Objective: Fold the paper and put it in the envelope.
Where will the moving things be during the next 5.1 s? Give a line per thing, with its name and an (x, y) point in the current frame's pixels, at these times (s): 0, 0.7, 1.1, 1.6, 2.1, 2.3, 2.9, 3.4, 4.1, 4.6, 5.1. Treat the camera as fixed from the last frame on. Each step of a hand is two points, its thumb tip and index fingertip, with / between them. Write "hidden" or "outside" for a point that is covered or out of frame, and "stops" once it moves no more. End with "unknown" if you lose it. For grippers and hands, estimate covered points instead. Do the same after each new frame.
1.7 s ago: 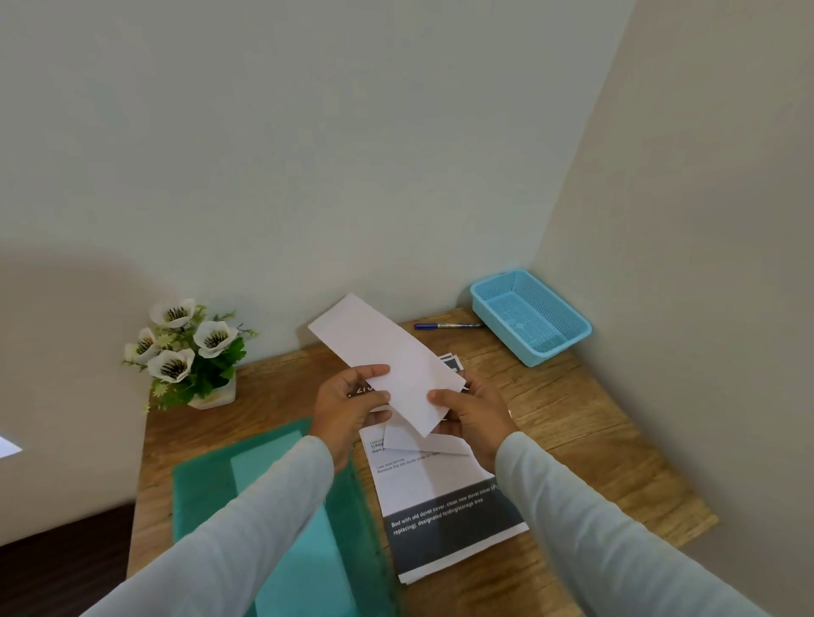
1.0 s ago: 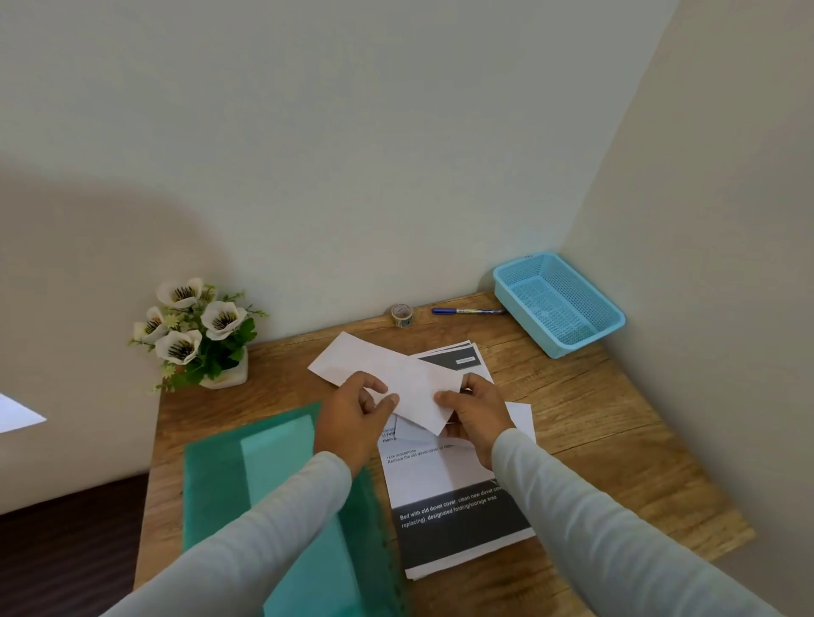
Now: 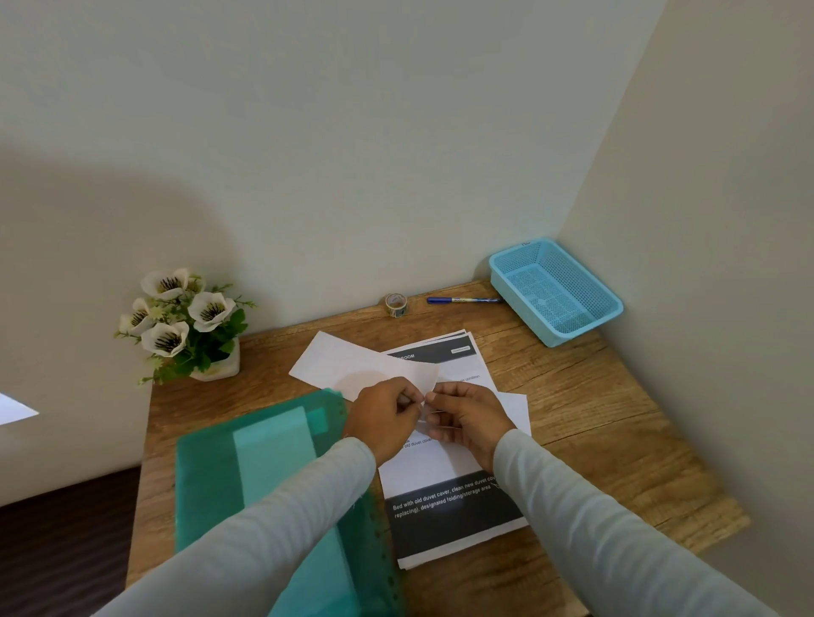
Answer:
white envelope: (362, 371) (378, 373) (395, 362) (407, 278) (375, 265) (375, 302) (383, 359) (369, 366) (374, 363) (374, 360) (381, 362)
left hand: (414, 403)/(422, 401) (421, 409)/(425, 392) (403, 357)/(406, 324) (392, 257)/(395, 254) (345, 250)/(345, 237) (343, 295)/(340, 282) (342, 347)/(322, 336) (441, 410)/(432, 386) (444, 406)/(436, 386) (425, 395)/(426, 389) (428, 411)/(426, 415)
right hand: (426, 400)/(424, 397) (439, 399)/(446, 400) (449, 362)/(450, 362) (447, 327)/(460, 302) (428, 372)/(426, 351) (443, 373)/(435, 360) (448, 398)/(447, 391) (438, 385)/(434, 387) (437, 389)/(435, 399) (462, 416)/(469, 379) (455, 433)/(461, 376)

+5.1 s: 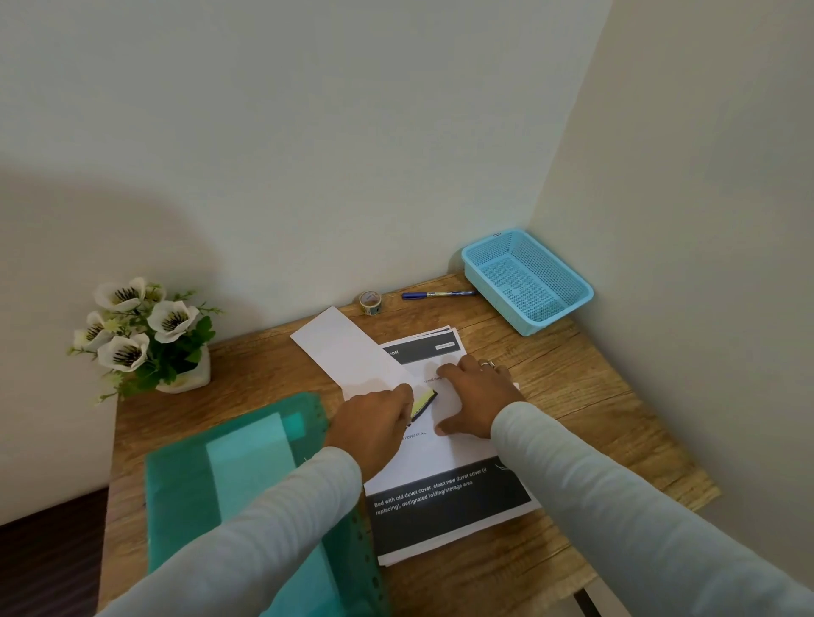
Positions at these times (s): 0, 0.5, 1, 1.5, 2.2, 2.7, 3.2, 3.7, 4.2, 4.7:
white envelope: (356, 361) (361, 357) (365, 357) (353, 361) (353, 357) (357, 358) (359, 360) (357, 361) (368, 359) (376, 359)
folded white paper: (445, 412) (449, 407) (502, 395) (510, 397) (486, 417) (462, 414) (460, 412) (449, 400) (452, 386) hidden
left hand: (406, 408)/(404, 412) (409, 407)/(419, 391) (416, 400)/(431, 381) (419, 396)/(432, 369) (416, 393)/(426, 365) (421, 394)/(432, 372) (426, 398)/(435, 375) (423, 395)/(432, 369) (434, 391)/(445, 367) (442, 386)/(455, 358)
right hand: (434, 427)/(439, 370) (440, 410)/(441, 382) (506, 381)/(489, 345) (515, 380)/(504, 347) (484, 388)/(466, 370) (444, 380)/(438, 360) (465, 395)/(458, 363) (474, 402)/(469, 375) (451, 393)/(451, 372) (449, 386)/(444, 383)

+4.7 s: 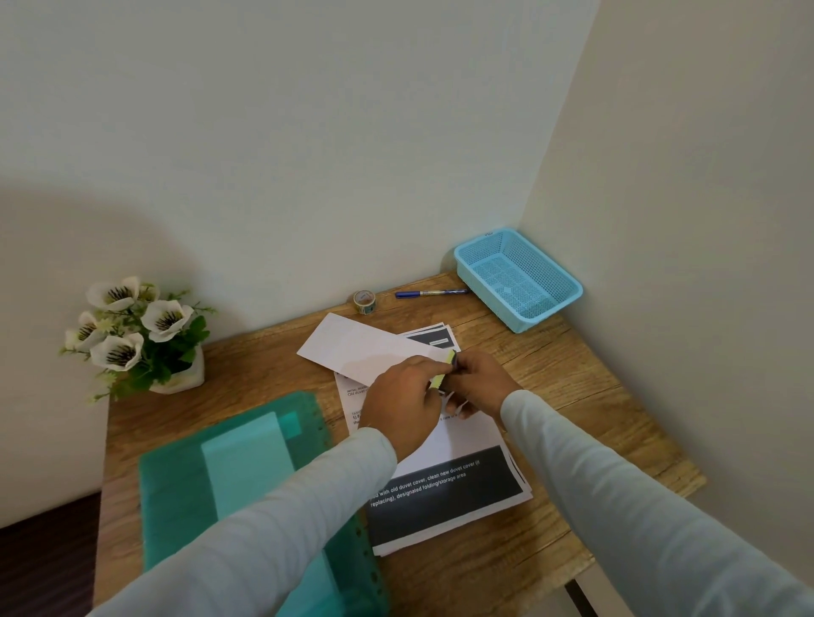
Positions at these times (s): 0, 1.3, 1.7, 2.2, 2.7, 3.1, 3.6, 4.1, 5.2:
white envelope: (371, 356) (399, 306) (395, 306) (395, 314) (385, 327) (395, 322) (433, 316) (424, 384) (425, 418)
left hand: (437, 382)/(450, 354) (391, 245)/(389, 225) (376, 239)/(378, 241) (395, 263)/(401, 263) (381, 260)/(389, 263) (395, 254)/(400, 255) (366, 259)/(368, 257) (340, 351)/(340, 354) (341, 409)/(349, 389)
right hand: (444, 382)/(438, 380) (429, 273)/(433, 258) (424, 264)/(428, 246) (413, 264)/(414, 264) (425, 264)/(424, 266) (415, 263)/(417, 265) (429, 267)/(432, 257) (436, 360)/(430, 340) (431, 382)/(416, 371)

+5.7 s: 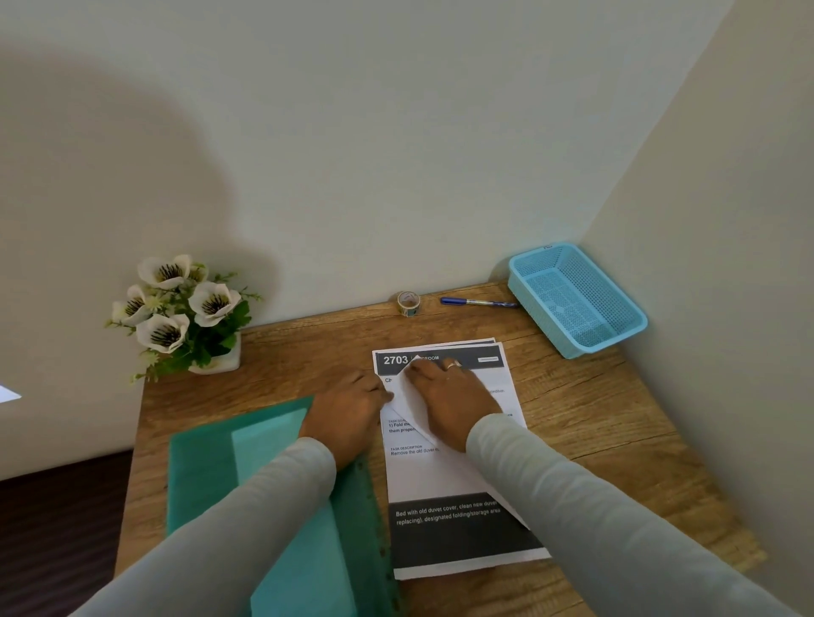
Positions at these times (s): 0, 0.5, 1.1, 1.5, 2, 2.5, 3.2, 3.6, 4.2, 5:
white envelope: (452, 452) (455, 446) (449, 458) (453, 446) (449, 458) (461, 444) (461, 406) (428, 411) (427, 414) (427, 418)
left hand: (387, 405)/(395, 379) (386, 409)/(399, 379) (383, 408)/(395, 385) (388, 405)/(396, 374) (385, 407)/(392, 384) (392, 405)/(390, 388) (399, 368)/(400, 338) (365, 390)/(369, 383) (384, 365)/(391, 362) (413, 312)/(413, 308)
right hand: (430, 404)/(411, 360) (438, 401)/(419, 354) (415, 418)/(400, 371) (431, 403)/(415, 355) (415, 419)/(399, 373) (434, 436)/(456, 369) (464, 369)/(445, 367) (474, 394)/(468, 370) (475, 410)/(474, 381) (474, 407)/(473, 379)

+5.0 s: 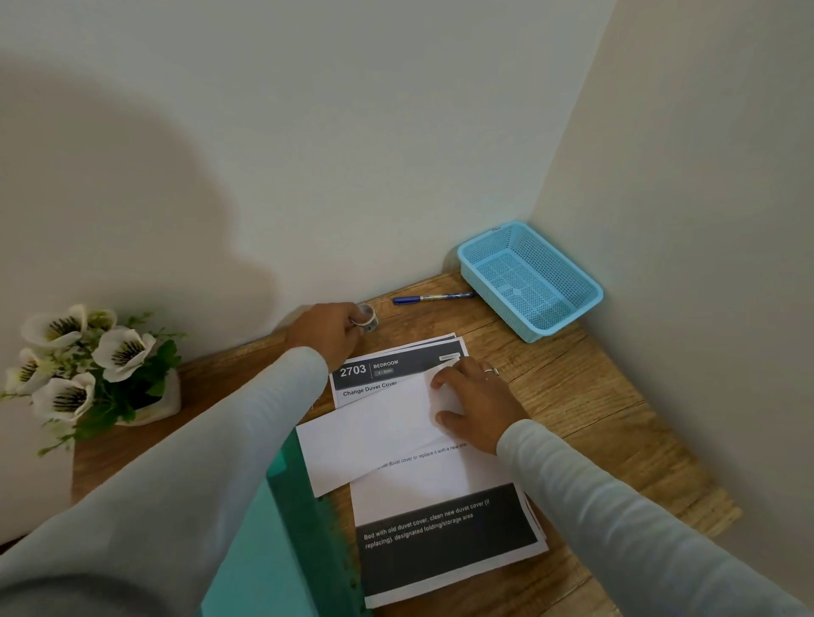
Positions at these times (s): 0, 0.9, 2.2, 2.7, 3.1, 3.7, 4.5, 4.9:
small tape roll: (364, 317) (387, 373) (360, 341) (352, 320) stops
small piece of tape: hidden hidden (432, 358) (434, 360) (422, 362) (416, 372) (452, 379) (447, 372)
left hand: (361, 320)/(362, 315) (394, 388)/(390, 379) (352, 347)/(356, 336) (347, 321)/(353, 310) (411, 352)/(417, 356) (422, 374)/(419, 366) (428, 397)/(429, 368) (429, 395)/(436, 362)
right hand: (438, 410)/(434, 379) (401, 381)/(404, 370) (439, 358)/(443, 365) (437, 360)/(444, 367) (425, 362)/(433, 368) (426, 375)/(435, 361) (456, 378)/(463, 375) (452, 369)/(455, 370)

